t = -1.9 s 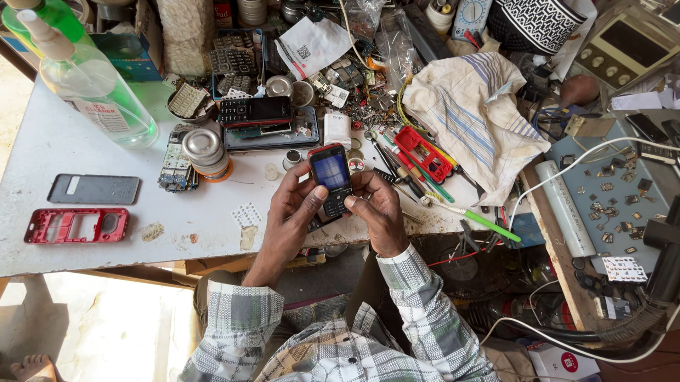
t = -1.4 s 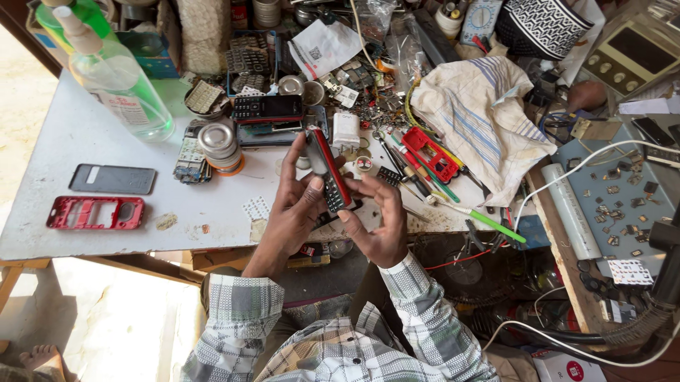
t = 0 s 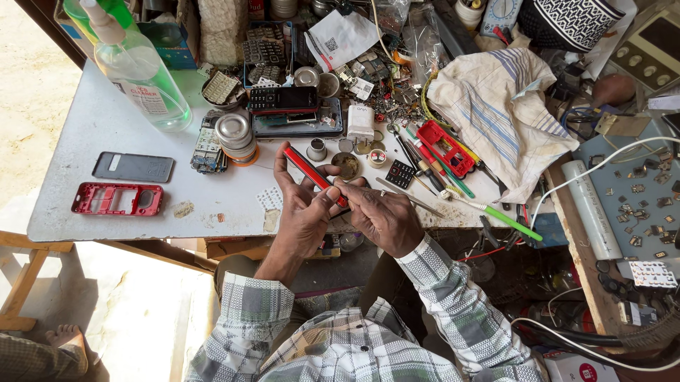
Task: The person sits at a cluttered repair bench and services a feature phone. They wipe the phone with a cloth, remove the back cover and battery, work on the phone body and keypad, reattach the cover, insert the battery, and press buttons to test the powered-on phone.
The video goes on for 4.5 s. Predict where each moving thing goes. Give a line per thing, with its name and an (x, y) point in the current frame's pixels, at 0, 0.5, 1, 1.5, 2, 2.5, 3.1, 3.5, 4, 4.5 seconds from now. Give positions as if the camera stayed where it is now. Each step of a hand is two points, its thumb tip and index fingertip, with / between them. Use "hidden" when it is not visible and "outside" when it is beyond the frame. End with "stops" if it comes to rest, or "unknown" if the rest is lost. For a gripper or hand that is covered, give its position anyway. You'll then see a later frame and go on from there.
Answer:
red feature phone: (316, 176) (312, 177) (315, 182) (310, 180) (319, 182) (316, 182) (296, 174) (300, 183) (300, 184) (323, 198)
left hand: (330, 192)/(284, 144) (341, 196)/(277, 148) (339, 205)/(297, 157) (331, 203)/(290, 153) (342, 209)/(297, 152) (344, 207)/(294, 147) (315, 195)/(271, 139) (329, 203)/(274, 150) (324, 200)/(273, 152) (299, 203)/(329, 172)
right hand: (354, 202)/(344, 179) (355, 201)/(347, 176) (352, 212)/(344, 186) (343, 212)/(333, 177) (345, 207)/(339, 182) (343, 203)/(334, 177) (336, 200)/(326, 174) (347, 211)/(326, 183) (349, 208)/(328, 182) (345, 209)/(345, 199)

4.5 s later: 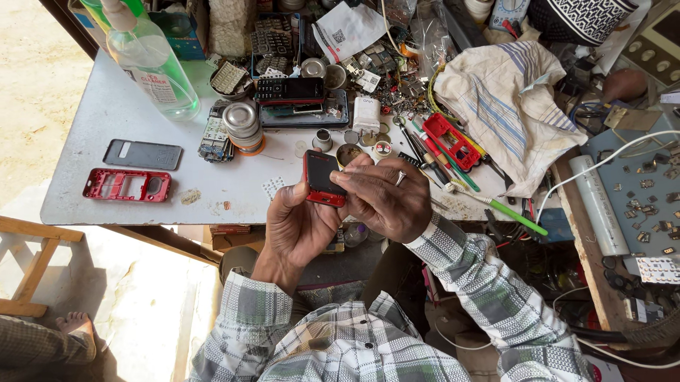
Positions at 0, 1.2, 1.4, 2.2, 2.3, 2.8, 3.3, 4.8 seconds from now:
left hand: (300, 185)/(331, 156) (361, 206)/(301, 145) (368, 199)/(320, 152) (352, 214)/(304, 142) (353, 218)/(307, 143) (350, 218)/(308, 143) (348, 213)/(298, 138) (355, 188)/(317, 135)
right hand: (345, 192)/(346, 180) (372, 176)/(373, 121) (354, 182)/(349, 131) (350, 201)/(337, 167) (352, 206)/(341, 172) (350, 208)/(343, 167) (347, 207)/(344, 157) (351, 177)/(346, 151)

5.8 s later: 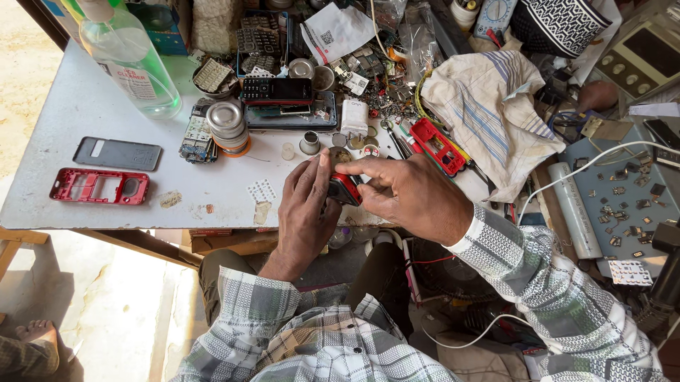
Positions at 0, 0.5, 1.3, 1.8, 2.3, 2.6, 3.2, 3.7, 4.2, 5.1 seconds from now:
red feature phone: (343, 188) (344, 188) (320, 181) (309, 192) (289, 204) (287, 207) (290, 192) (190, 231) (129, 256) (92, 280)
black back cover: hidden hidden (335, 181) (438, 139) (430, 127) (439, 138) stops
black phone battery: hidden hidden hidden (315, 205) (305, 216) (303, 218) (332, 225) (295, 178) hidden hidden
dark grey back cover with slot: (118, 154) (118, 154) (118, 154) (118, 154) (118, 154) (118, 154) (118, 154) (118, 154) (118, 154) (72, 116)
left hand: (328, 202)/(326, 155) (329, 202)/(331, 156) (343, 210)/(302, 140) (323, 207)/(285, 148) (267, 183)/(281, 157) (240, 183)/(275, 153) (254, 168)/(276, 137) (137, 231)/(149, 189) (64, 264)/(87, 214) (17, 304)/(56, 238)
right hand: (360, 191)/(338, 161) (353, 176)/(342, 165) (352, 215)/(343, 182) (432, 163)/(455, 133) (400, 162)/(416, 131) (302, 251)/(296, 192) (314, 237)/(332, 214) (275, 187)/(285, 171) (181, 181)/(175, 160) (88, 141)/(76, 122)

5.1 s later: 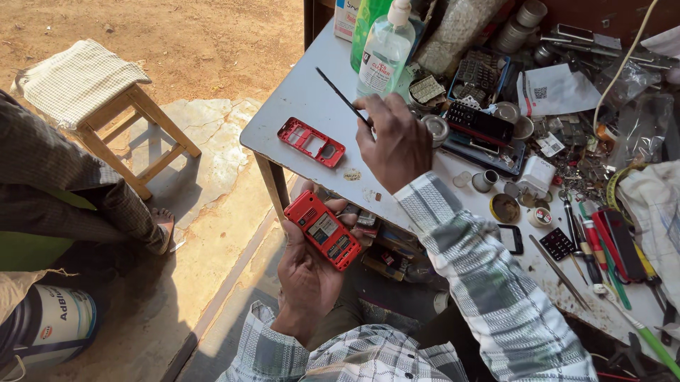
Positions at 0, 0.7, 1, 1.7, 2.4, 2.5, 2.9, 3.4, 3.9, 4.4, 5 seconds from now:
red feature phone: (323, 230) (402, 237) (415, 246) (442, 244) (462, 249) (464, 246) (458, 243) (463, 241) (468, 244) (462, 236) (455, 228)
dark grey back cover with slot: (343, 98) (398, 234) (410, 242) (432, 237) (443, 238) (445, 238) (451, 239) (456, 236) (459, 238) (455, 233) (445, 223)
left hand: (281, 223)/(312, 186) (369, 225)/(402, 198) (382, 230)/(412, 205) (400, 225)/(418, 209) (430, 231)/(440, 222) (439, 238)/(445, 222) (453, 240)/(452, 227) (442, 236)/(448, 217) (432, 227)/(437, 217) (449, 230)/(446, 185) (452, 229)/(434, 180)
right hand: (362, 125)/(364, 108) (410, 282)/(414, 250) (423, 289)/(432, 252) (460, 271)/(461, 244) (480, 268)/(484, 246) (480, 263)/(487, 243) (471, 256)/(480, 239) (504, 264)/(492, 235) (489, 261)/(490, 241) (465, 271)/(507, 233) (486, 263)/(488, 246)

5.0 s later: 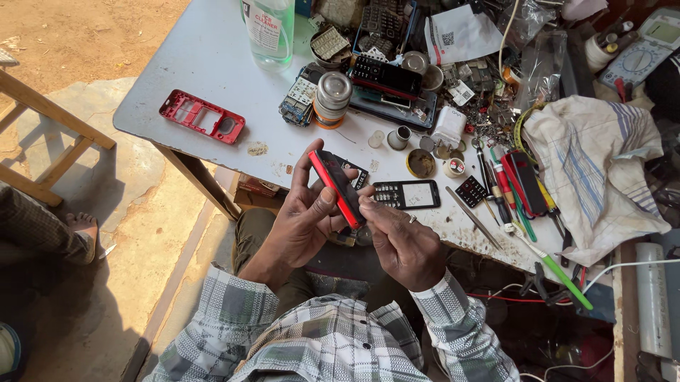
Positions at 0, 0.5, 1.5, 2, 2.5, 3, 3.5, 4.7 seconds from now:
red feature phone: (337, 190) (321, 197) (307, 194) (298, 191) (324, 192) (315, 191) (254, 189) (143, 130)
dark grey back cover with slot: (343, 185) (328, 191) (333, 171) (303, 185) (328, 187) (293, 183) (254, 178) (140, 128)
left hand: (329, 193)/(317, 141) (330, 222)/(297, 147) (305, 218)/(285, 140) (311, 217)/(277, 138) (308, 205)/(290, 144) (264, 181)/(284, 164) (200, 194)/(214, 153) (96, 164)/(124, 152)
right hand: (372, 222)/(368, 204) (362, 227)/(352, 192) (370, 202)/(373, 164) (322, 237)/(321, 200) (348, 222)/(351, 196) (344, 215)/(340, 186) (300, 196)/(282, 177) (287, 194)/(288, 157)

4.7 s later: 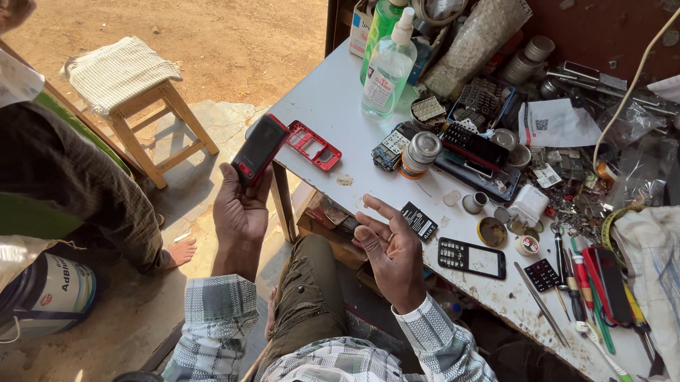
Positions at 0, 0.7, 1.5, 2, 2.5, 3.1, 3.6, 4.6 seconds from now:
red feature phone: (260, 150) (195, 114) hidden hidden hidden hidden hidden hidden
red phone housing frame: (312, 145) (331, 146) (350, 163) (344, 162) (344, 162) (344, 162) (344, 162) hidden
black phone front faceplate: (472, 259) (472, 259) (472, 259) (472, 259) (472, 259) (472, 259) (470, 272) (480, 283)
left hand: (221, 167)/(241, 163) (172, 167)/(156, 169) (307, 193)/(287, 173) (441, 264)/(455, 242) (355, 216)/(359, 193) (420, 221)/(442, 202) (461, 269)/(478, 221) (468, 273)/(487, 270)
right hand: (360, 228)/(367, 197) (334, 197)/(337, 173) (371, 193)/(379, 177) (400, 279)/(384, 261) (414, 346)/(419, 327) (494, 292)/(504, 277) (497, 295)/(497, 288) (603, 300)/(631, 292)

